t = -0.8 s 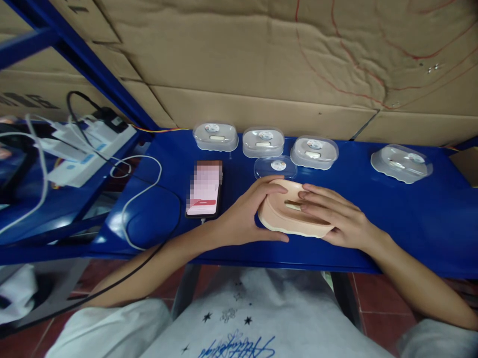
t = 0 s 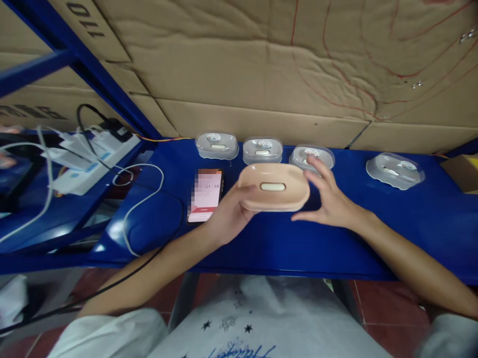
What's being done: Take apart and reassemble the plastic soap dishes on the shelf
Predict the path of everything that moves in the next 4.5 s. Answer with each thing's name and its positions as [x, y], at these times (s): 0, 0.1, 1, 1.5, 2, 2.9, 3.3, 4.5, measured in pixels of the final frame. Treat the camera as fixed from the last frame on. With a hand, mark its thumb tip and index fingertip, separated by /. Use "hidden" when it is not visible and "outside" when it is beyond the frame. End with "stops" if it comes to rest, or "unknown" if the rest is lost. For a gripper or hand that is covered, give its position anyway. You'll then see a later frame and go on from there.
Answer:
peach slotted soap dish tray: [273, 188] [261, 178] [282, 213] [283, 212] [279, 213] [274, 218] [277, 214] [277, 219]
cream soap dish base: [273, 207] [261, 178] [281, 211] [281, 212] [279, 214] [275, 221] stops
clear soap dish lid: [297, 173] [299, 172] [285, 210] [285, 210] [281, 210] [276, 216] stops
left hand: [260, 185]/[264, 171] [245, 172]/[252, 162] [260, 193]/[272, 192] [263, 189]/[276, 192] [262, 190]/[274, 196] [265, 201]/[270, 203] [265, 204]/[267, 196] [262, 195]/[273, 200]
right hand: [293, 218]/[297, 173] [289, 209]/[288, 166] [293, 240]/[287, 204] [293, 239]/[285, 207] [287, 239]/[280, 204] [283, 248]/[271, 219] [290, 240]/[289, 190] [291, 244]/[283, 216]

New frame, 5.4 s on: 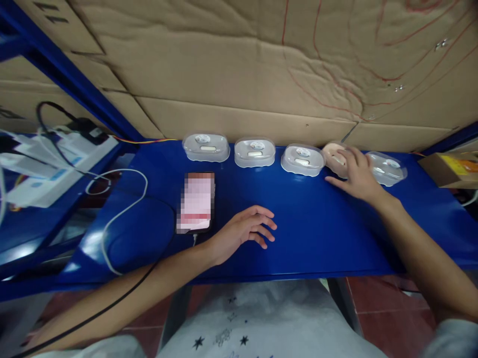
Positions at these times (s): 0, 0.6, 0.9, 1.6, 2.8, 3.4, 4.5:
grey slotted soap dish tray: [302, 161] [291, 201] [286, 228] [283, 225] [277, 188] [303, 202] [276, 216]
cream soap dish base: hidden [292, 201] [285, 227] [283, 225] [282, 218] [267, 204] [278, 216]
clear soap dish lid: [303, 157] [291, 196] [290, 180] [288, 172] stops
left hand: [269, 216]/[273, 218] [274, 242]/[267, 196] [272, 257]/[281, 212] [278, 256]/[275, 200] [270, 248]/[262, 204] [260, 225]/[247, 191] [270, 241]/[262, 185]
right hand: [326, 178]/[335, 152] [295, 216]/[288, 176] [290, 196]/[286, 168] [290, 254]/[273, 213] [324, 227]/[299, 186] [292, 219]/[285, 187] [286, 238]/[272, 207]

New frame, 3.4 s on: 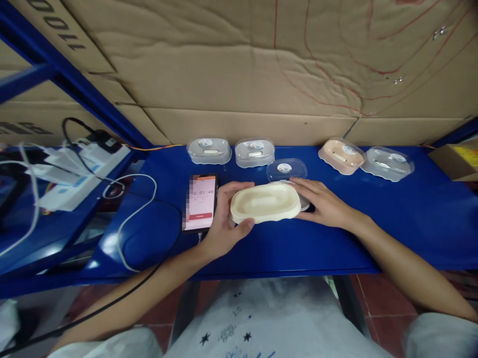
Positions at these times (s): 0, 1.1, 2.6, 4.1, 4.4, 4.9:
grey slotted soap dish tray: [302, 200] [276, 214] [271, 214] [271, 216] [284, 198] [309, 161]
cream soap dish base: [265, 202] [277, 214] [269, 214] [271, 216] [284, 198] hidden
clear soap dish lid: [287, 171] [287, 171] [271, 210] [271, 210] [284, 193] [309, 157]
left hand: [258, 222]/[245, 191] [269, 238]/[260, 184] [249, 194]/[262, 194] [254, 197]/[262, 199] [257, 199]/[261, 190] [262, 210]/[269, 205]
right hand: [293, 217]/[285, 186] [287, 236]/[272, 206] [282, 238]/[274, 199] [286, 247]/[274, 206] [295, 214]/[288, 184] [303, 170]/[314, 145]

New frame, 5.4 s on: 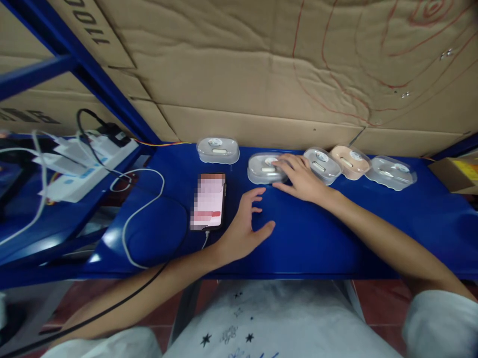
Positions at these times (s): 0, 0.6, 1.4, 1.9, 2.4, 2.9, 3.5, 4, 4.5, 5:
grey slotted soap dish tray: [267, 169] [289, 219] [287, 228] [292, 227] [287, 227] [292, 225] [290, 218] [297, 205] [290, 189] [292, 188]
cream soap dish base: [268, 170] [286, 220] [287, 230] [289, 229] [289, 228] [289, 227] [289, 220] [286, 226] [291, 236] [284, 226]
clear soap dish lid: [268, 165] [295, 189] [287, 178] stops
left hand: [272, 221]/[265, 192] [279, 243]/[271, 191] [284, 256]/[288, 214] [282, 253]/[284, 213] unknown
right hand: [275, 185]/[271, 165] [303, 204]/[298, 183] [309, 215]/[289, 200] unknown

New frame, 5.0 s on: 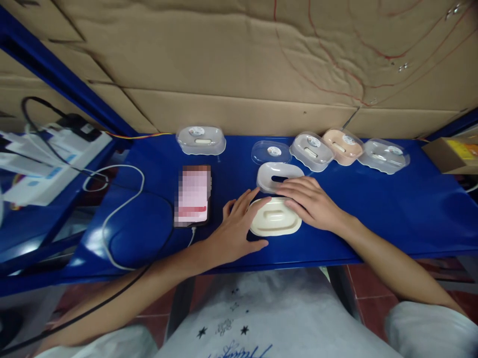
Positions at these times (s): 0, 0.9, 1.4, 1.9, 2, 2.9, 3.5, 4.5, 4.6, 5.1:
grey slotted soap dish tray: [280, 178] [281, 182] [269, 195] [262, 190] [262, 190] [267, 213] [266, 207] stops
cream soap dish base: [275, 217] [270, 206] [269, 195] [262, 189] [262, 190] [266, 213] [266, 206] stops
clear soap dish lid: [271, 152] [271, 152] [271, 152] [271, 152] [271, 152] [282, 175] [286, 175] [267, 200] stops
left hand: [265, 238]/[269, 200] [269, 226]/[257, 182] [254, 194]/[257, 186] [243, 185]/[249, 185] [243, 185]/[249, 185] [251, 194]/[258, 197] [250, 203]/[252, 194] [257, 198]/[254, 190] stops
right hand: [286, 208]/[274, 196] [294, 200]/[283, 189] [282, 216]/[266, 207] [282, 212]/[271, 196] [282, 212]/[272, 196] [280, 191]/[283, 165] [285, 187]/[289, 166] [271, 226]/[271, 195] [270, 227]/[271, 195] [272, 231]/[270, 192]

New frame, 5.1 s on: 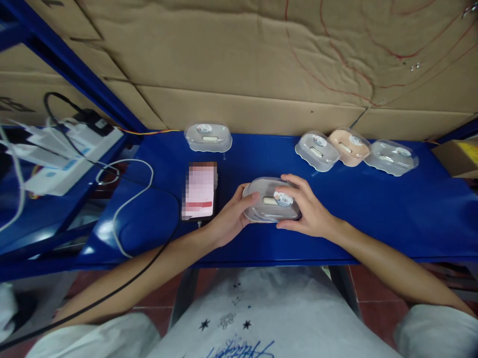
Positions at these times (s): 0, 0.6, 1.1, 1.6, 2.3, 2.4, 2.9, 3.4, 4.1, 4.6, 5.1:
grey slotted soap dish tray: [271, 201] [268, 201] [291, 159] [288, 155] [284, 147] stops
cream soap dish base: [270, 201] [267, 200] [292, 160] hidden hidden hidden hidden hidden hidden hidden hidden
clear soap dish lid: [273, 198] [269, 196] [293, 154] [288, 151] [285, 142] stops
grey slotted soap dish tray: [208, 139] [208, 139] [208, 139] [208, 139] [244, 163] [255, 180] [278, 211] [277, 218] [281, 220] [288, 216] [308, 206]
cream soap dish base: hidden hidden hidden hidden [246, 164] [250, 171] [277, 212] [275, 218] [279, 218] [281, 237] [271, 243]
clear soap dish lid: [208, 134] [208, 134] [208, 134] [208, 134] [244, 159] [256, 175] [284, 201] [268, 177] [274, 177] stops
left hand: [261, 192]/[259, 191] [245, 178]/[263, 184] [249, 182]/[265, 191] [258, 186]/[270, 201] [263, 201]/[263, 200] [262, 207]/[261, 192] [275, 238]/[266, 179] [267, 242]/[277, 205] [276, 245]/[277, 200] [278, 254]/[273, 193] [256, 269]/[273, 221]
right hand: [276, 228]/[275, 189] [283, 224]/[276, 199] [296, 179]/[294, 155] [278, 179]/[275, 147] [251, 178]/[249, 164] [263, 196]/[263, 180] [291, 217]/[282, 188] [272, 193]/[266, 168] [291, 248]/[278, 195] [294, 236]/[281, 205] [311, 226]/[305, 199]

